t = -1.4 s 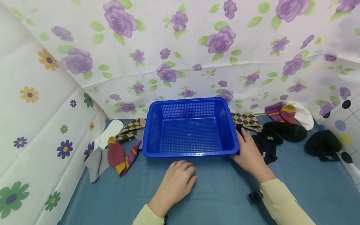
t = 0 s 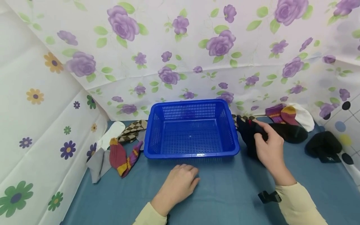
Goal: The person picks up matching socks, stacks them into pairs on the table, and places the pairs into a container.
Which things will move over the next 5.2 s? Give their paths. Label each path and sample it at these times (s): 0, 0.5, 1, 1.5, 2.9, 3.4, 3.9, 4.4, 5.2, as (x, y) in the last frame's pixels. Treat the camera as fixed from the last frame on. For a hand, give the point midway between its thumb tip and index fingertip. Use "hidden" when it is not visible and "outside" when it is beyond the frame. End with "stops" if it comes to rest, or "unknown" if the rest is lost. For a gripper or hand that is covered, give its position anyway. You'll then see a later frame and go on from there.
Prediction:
navy COTTON sock with red stripe: (249, 134) (221, 154) (207, 165) (205, 165) (199, 174) (202, 181) (200, 179) stops
left hand: (197, 175) (205, 151) (196, 152) (189, 156) (175, 161) (173, 172) (174, 171) (177, 168) (180, 170)
right hand: (252, 125) (221, 146) (206, 156) (215, 156) (228, 174) (223, 174) (222, 174) (224, 171) (221, 171)

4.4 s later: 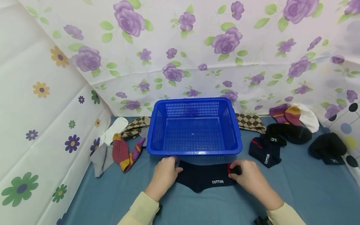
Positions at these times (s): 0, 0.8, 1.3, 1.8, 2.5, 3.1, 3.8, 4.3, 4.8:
navy COTTON sock with red stripe: (264, 151) (264, 151) (264, 151) (264, 151) (264, 151) (260, 146) (256, 152) (257, 140) (244, 139)
left hand: (179, 165) (182, 167) (181, 167) (181, 167) (191, 167) (188, 167) (188, 168) (191, 167) (196, 156)
right hand: (226, 170) (223, 169) (224, 172) (224, 171) (240, 150) (246, 149) (249, 155) (251, 141) (243, 140)

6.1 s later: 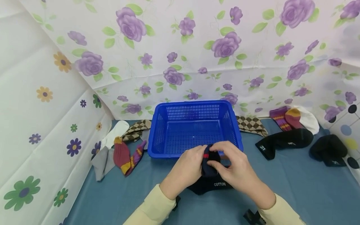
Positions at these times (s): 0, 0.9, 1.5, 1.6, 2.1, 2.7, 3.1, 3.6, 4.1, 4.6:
navy COTTON sock with red stripe: (210, 162) (215, 152) (209, 150) (209, 150) (208, 154) (209, 158) (209, 173) (206, 179) stops
left hand: (209, 156) (191, 148) (183, 139) (180, 139) (180, 142) (184, 152) (184, 164) (184, 170) stops
right hand: (206, 155) (232, 140) (240, 140) (240, 144) (240, 156) (231, 157) (233, 171) (227, 177) (225, 175) (228, 174)

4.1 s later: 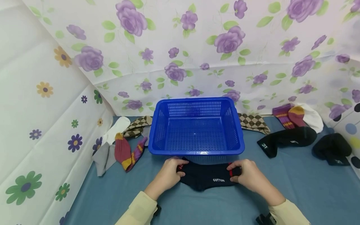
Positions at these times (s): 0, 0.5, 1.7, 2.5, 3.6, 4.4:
left hand: (185, 166) (183, 166) (194, 170) (191, 173) (184, 166) (184, 168)

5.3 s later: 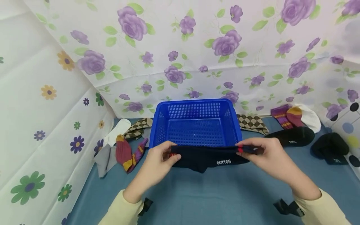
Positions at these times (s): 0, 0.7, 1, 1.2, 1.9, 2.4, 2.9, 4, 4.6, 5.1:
navy COTTON sock with red stripe: (208, 157) (197, 120) (195, 117) (193, 119) (194, 125) (192, 126) (192, 127) (194, 129) stops
left hand: (178, 150) (170, 116) (172, 113) (172, 114) (173, 117) (171, 119) (171, 121) (170, 105) (182, 120) (202, 158)
right hand: (235, 150) (220, 114) (216, 112) (213, 114) (213, 120) (211, 120) (212, 121) (209, 111) (222, 123) (231, 141)

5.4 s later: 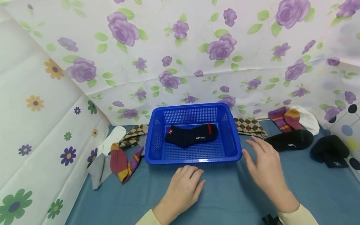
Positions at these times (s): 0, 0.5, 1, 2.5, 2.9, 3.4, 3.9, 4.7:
black sock with white lettering: (288, 140) (288, 140) (281, 148) (203, 175) (204, 171) (206, 174) (205, 174) (202, 172)
left hand: (201, 174) (195, 176) (195, 176) (208, 160) (203, 158) (208, 166) (195, 154) (171, 159)
right hand: (241, 145) (253, 150) (254, 160) (206, 169) (210, 160) (205, 166) (215, 175) (239, 171)

